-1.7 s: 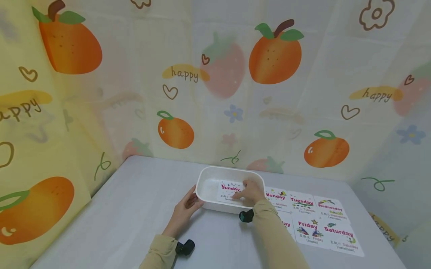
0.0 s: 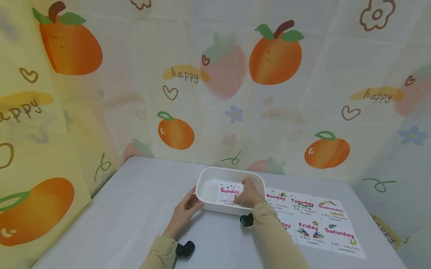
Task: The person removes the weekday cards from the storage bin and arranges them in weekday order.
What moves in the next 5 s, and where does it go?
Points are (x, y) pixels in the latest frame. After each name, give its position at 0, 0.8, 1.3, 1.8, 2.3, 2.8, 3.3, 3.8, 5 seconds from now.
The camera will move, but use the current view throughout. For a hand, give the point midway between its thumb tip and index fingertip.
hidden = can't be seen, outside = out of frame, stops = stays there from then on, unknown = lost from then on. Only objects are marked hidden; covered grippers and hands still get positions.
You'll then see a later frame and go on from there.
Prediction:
Sunday card: (231, 194) (229, 191) (233, 190) (250, 194) (259, 230) (269, 253) (276, 256) (282, 258) (283, 258)
right hand: (233, 192) (233, 185) (238, 181) (260, 189) (267, 218) (275, 240) (280, 248) (286, 251) (287, 251)

